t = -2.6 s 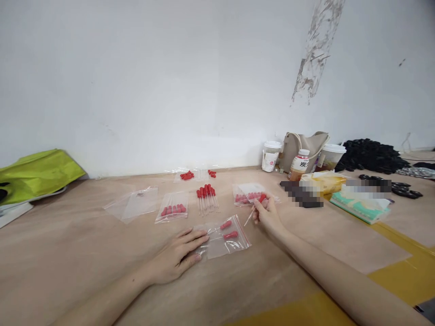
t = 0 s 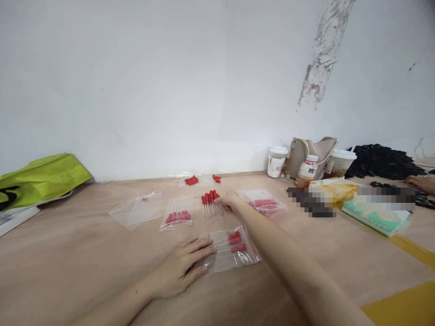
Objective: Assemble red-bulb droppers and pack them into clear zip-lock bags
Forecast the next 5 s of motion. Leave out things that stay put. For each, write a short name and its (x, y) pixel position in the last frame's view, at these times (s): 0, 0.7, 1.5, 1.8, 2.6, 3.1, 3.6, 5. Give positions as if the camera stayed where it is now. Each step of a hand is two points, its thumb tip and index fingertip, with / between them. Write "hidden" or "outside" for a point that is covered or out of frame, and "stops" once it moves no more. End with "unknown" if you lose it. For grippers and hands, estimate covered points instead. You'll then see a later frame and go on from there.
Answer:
red-bulb glass dropper: (220, 203) (224, 201) (260, 220) (260, 225) (240, 241) (233, 242) (228, 244) hidden
right hand: (213, 201)/(220, 198) (220, 198)/(226, 196) (258, 215)/(266, 205) (258, 221)/(264, 212) (247, 241)/(246, 234) (244, 237)/(242, 241) (241, 237)/(249, 240) (237, 200)/(236, 188)

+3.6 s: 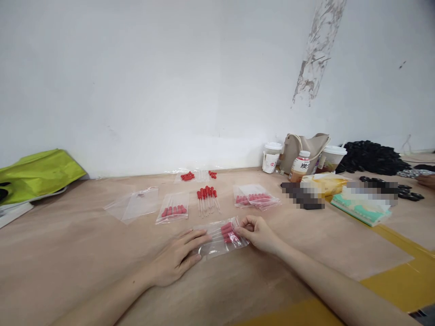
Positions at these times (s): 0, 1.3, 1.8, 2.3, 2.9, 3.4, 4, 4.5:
red-bulb glass dropper: hidden (228, 196) (258, 213) (251, 221) (242, 236) (233, 235) (225, 244) (226, 254)
right hand: (234, 229)/(242, 232) (231, 194)/(231, 183) (256, 209)/(263, 197) (253, 213)/(259, 211) (252, 236)/(252, 228) (234, 234)/(239, 233) (239, 232)/(244, 228) (233, 230)/(237, 234)

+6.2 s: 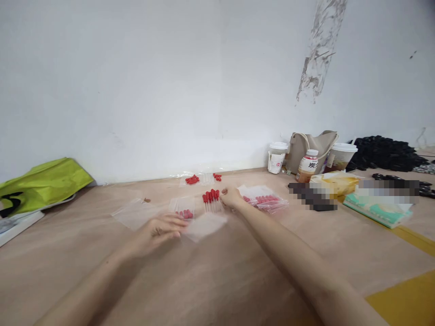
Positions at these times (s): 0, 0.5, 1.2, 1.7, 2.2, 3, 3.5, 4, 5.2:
clear zip-lock bag: (203, 225) (221, 248) (226, 250) (227, 248) (228, 244) (228, 247) stops
red-bulb glass dropper: hidden (218, 201) (264, 215) (254, 223) (243, 239) (233, 253) stops
left hand: (180, 233)/(186, 234) (208, 267)/(216, 242) (205, 254)/(213, 240) (206, 267)/(211, 239) (209, 267)/(214, 238) (206, 263)/(215, 248) (206, 263)/(215, 248) (205, 264)/(214, 249) (205, 262)/(214, 242)
right hand: (222, 197)/(221, 196) (216, 198)/(215, 198) (265, 207)/(270, 200) (260, 215)/(263, 214) (253, 242)/(254, 235) (254, 226)/(251, 228) (207, 203)/(214, 197) unknown

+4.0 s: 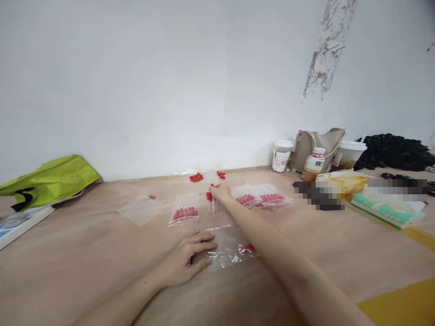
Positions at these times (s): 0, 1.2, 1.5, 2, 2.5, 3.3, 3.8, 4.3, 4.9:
red-bulb glass dropper: hidden (266, 218) (259, 224) (243, 238) (235, 240) stops
red-bulb glass dropper: hidden hidden hidden hidden hidden hidden (221, 199) (267, 208) (260, 221)

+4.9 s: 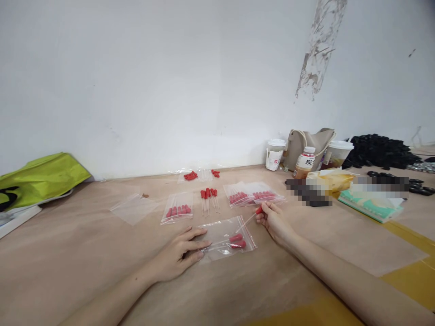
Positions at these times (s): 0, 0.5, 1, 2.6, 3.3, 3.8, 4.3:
red-bulb glass dropper: (251, 217) (240, 226) (228, 233) (225, 230) stops
red-bulb glass dropper: hidden hidden hidden hidden (257, 209) (251, 214) (237, 226)
left hand: (202, 253)/(213, 243) (202, 254)/(210, 231) (203, 253)/(211, 234) (202, 253)/(214, 244) (201, 253)/(214, 242) (201, 253)/(214, 239) unknown
right hand: (261, 201)/(262, 206) (246, 222)/(249, 221) (241, 231)/(240, 223) unknown

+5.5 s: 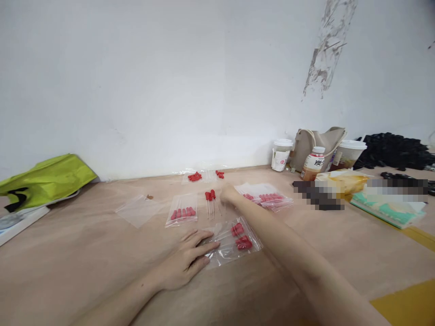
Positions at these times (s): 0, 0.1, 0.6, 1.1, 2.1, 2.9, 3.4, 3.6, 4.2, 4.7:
clear zip-lock bag: (232, 242) (232, 242) (232, 242) (232, 242) (232, 239) (237, 240) (247, 193) (236, 194) (233, 198) (233, 198)
clear zip-lock bag: (139, 211) (139, 211) (139, 211) (139, 211) (139, 211) (139, 211) (139, 211) (139, 211) (138, 209) (164, 201)
red-bulb glass dropper: (229, 192) (229, 191) (265, 210) (261, 214) (237, 232) hidden hidden hidden hidden hidden
left hand: (207, 258)/(221, 245) (207, 258)/(221, 245) (207, 258)/(221, 244) (207, 258)/(221, 244) (206, 258)/(219, 241) (208, 261)/(221, 240) (209, 261)/(219, 237) (203, 246)/(210, 232) (148, 216)/(145, 217) (164, 206)/(169, 205)
right hand: (217, 190)/(217, 186) (229, 186)/(227, 180) (264, 205)/(270, 196) (260, 210)/(268, 202) (243, 230)/(246, 230) (245, 225)/(251, 231) (258, 190)/(258, 191) (239, 193)/(244, 193) (243, 206)/(250, 198) (256, 203)/(253, 211)

